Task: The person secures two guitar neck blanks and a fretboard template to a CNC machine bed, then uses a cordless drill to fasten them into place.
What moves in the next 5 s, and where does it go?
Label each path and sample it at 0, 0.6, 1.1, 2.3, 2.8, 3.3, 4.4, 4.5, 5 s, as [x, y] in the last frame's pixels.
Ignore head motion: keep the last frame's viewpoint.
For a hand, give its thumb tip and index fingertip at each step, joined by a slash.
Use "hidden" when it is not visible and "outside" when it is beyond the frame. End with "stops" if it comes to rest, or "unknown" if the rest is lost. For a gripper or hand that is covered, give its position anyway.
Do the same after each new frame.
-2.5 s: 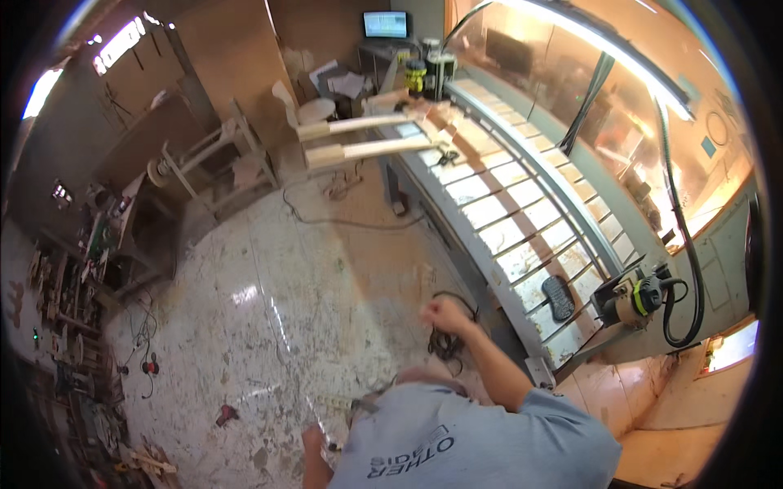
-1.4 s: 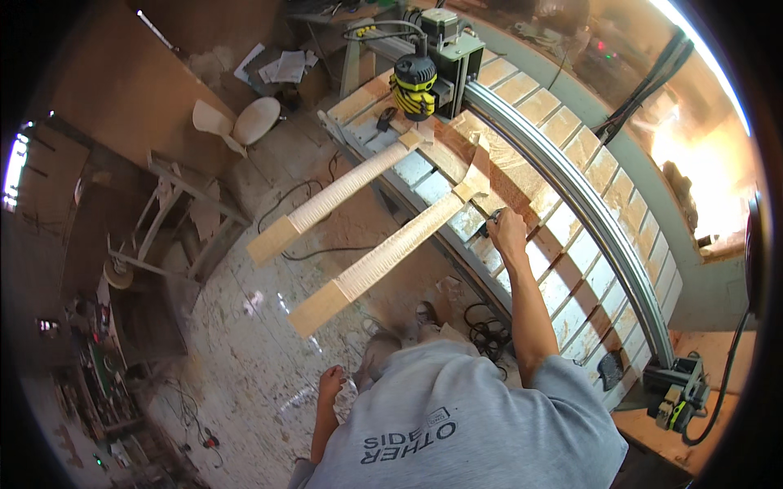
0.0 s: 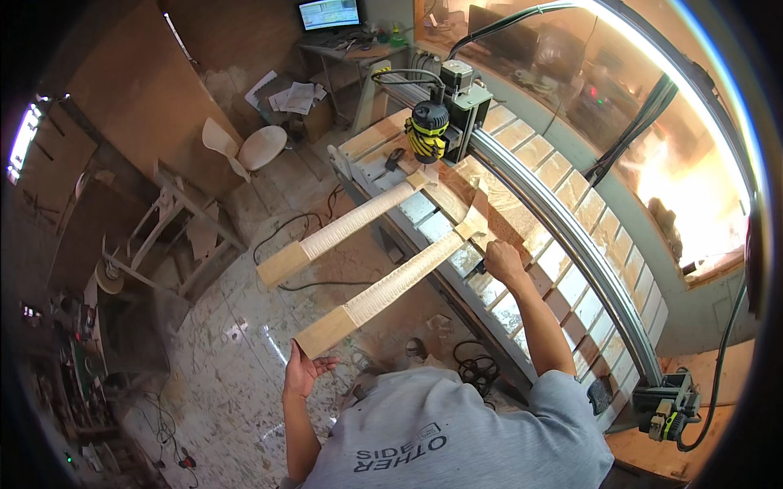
black mini wireless keyboard: [598, 396] [598, 396] [598, 396] [585, 378] [584, 375] [582, 377] [577, 380] stops
left hand: [289, 341]/[321, 337] [284, 340]/[317, 338] [284, 326]/[310, 326] [301, 344]/[302, 358] [310, 353]/[309, 366] [312, 351]/[319, 366] [325, 345]/[333, 360] [319, 340]/[333, 354] [289, 300]/[300, 302]
right hand: [487, 258]/[493, 253] [490, 262]/[495, 258] [484, 259]/[490, 256] [593, 381]/[601, 385] [590, 378]/[598, 382] [589, 381]/[596, 383] [584, 384]/[591, 387] stops

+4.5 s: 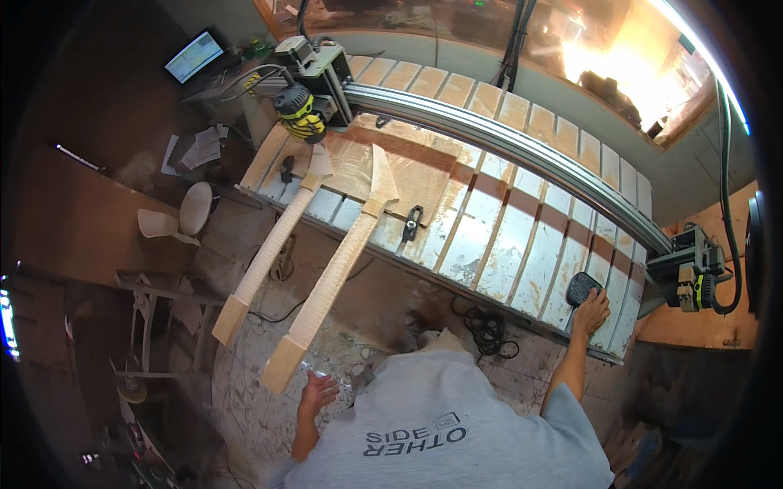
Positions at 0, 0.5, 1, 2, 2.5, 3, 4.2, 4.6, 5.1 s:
black mini wireless keyboard: [582, 290] [579, 290] [520, 243] [406, 286] [396, 301] [408, 307] [375, 355] [368, 366] [332, 383]
left hand: [307, 369]/[329, 376] [249, 344]/[265, 341] [327, 337]/[297, 303] [372, 267]/[384, 260] [369, 285]/[377, 274] [332, 324]/[310, 298] [321, 356]/[305, 314] [321, 355]/[305, 315] [345, 388]/[328, 340]
right hand: [593, 291]/[602, 290] [589, 290]/[598, 290] [528, 243]/[544, 242] [419, 301]/[427, 254] [427, 269]/[415, 269] [438, 279]/[427, 280] [417, 327]/[408, 322] [411, 338]/[403, 334] [387, 334]/[383, 328]

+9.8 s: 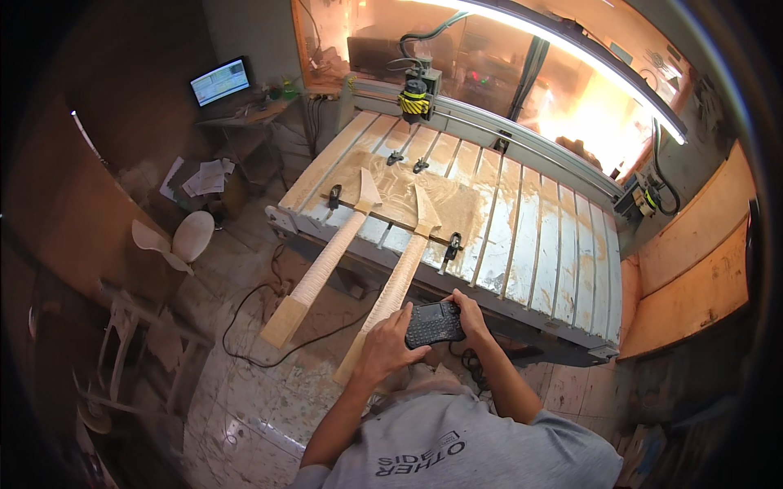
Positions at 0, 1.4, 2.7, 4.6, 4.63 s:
black mini wireless keyboard: [434, 324] [514, 264] [514, 264] hidden hidden
black hold-down clamp: [453, 247] [449, 245] [455, 266] stops
left hand: [429, 350]/[408, 304] [388, 334]/[368, 320] [399, 334]/[375, 323] [396, 353]/[372, 343] [396, 353]/[372, 343]
right hand: [457, 291]/[442, 306] [446, 255]/[455, 252] [421, 171]/[419, 172] [406, 171]/[405, 170] [403, 168]/[402, 167]

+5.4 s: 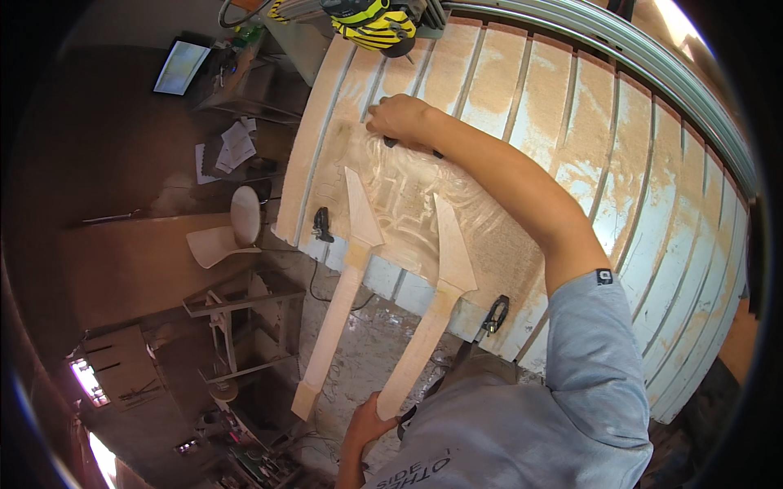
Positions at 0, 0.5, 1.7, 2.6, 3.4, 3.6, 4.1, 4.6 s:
black hold-down clamp: [323, 224] [323, 224] [334, 232] [357, 222] [358, 232] [357, 230] [367, 228] [359, 248]
black hold-down clamp: [389, 137] [395, 133] [425, 143] stops
left hand: [400, 420]/[385, 396] [399, 416]/[385, 392] [408, 413]/[396, 390] [423, 407]/[410, 387] [427, 407]/[416, 387] stops
right hand: [391, 132]/[389, 128] [389, 116]/[392, 108] [331, 230]/[330, 221] [342, 208]/[347, 202] [356, 229]/[350, 226] [349, 220]/[353, 211] [351, 222]/[355, 209] [362, 246]/[358, 235]

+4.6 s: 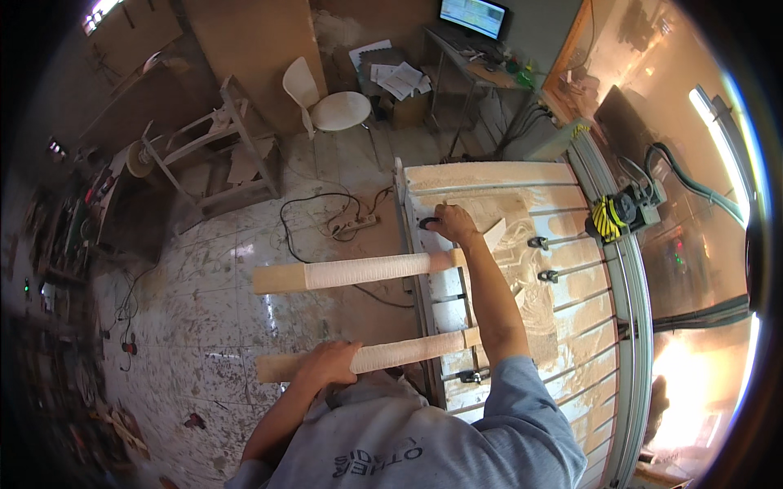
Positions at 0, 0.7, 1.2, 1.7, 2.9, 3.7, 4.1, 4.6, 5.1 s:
right hand: [434, 225]/[439, 216] [452, 257]/[462, 263] [473, 381]/[475, 372] [472, 381]/[483, 369] [538, 283]/[542, 272] [546, 279]/[550, 275] [550, 274]/[549, 274] [548, 272]/[549, 268] [537, 285]/[543, 274]

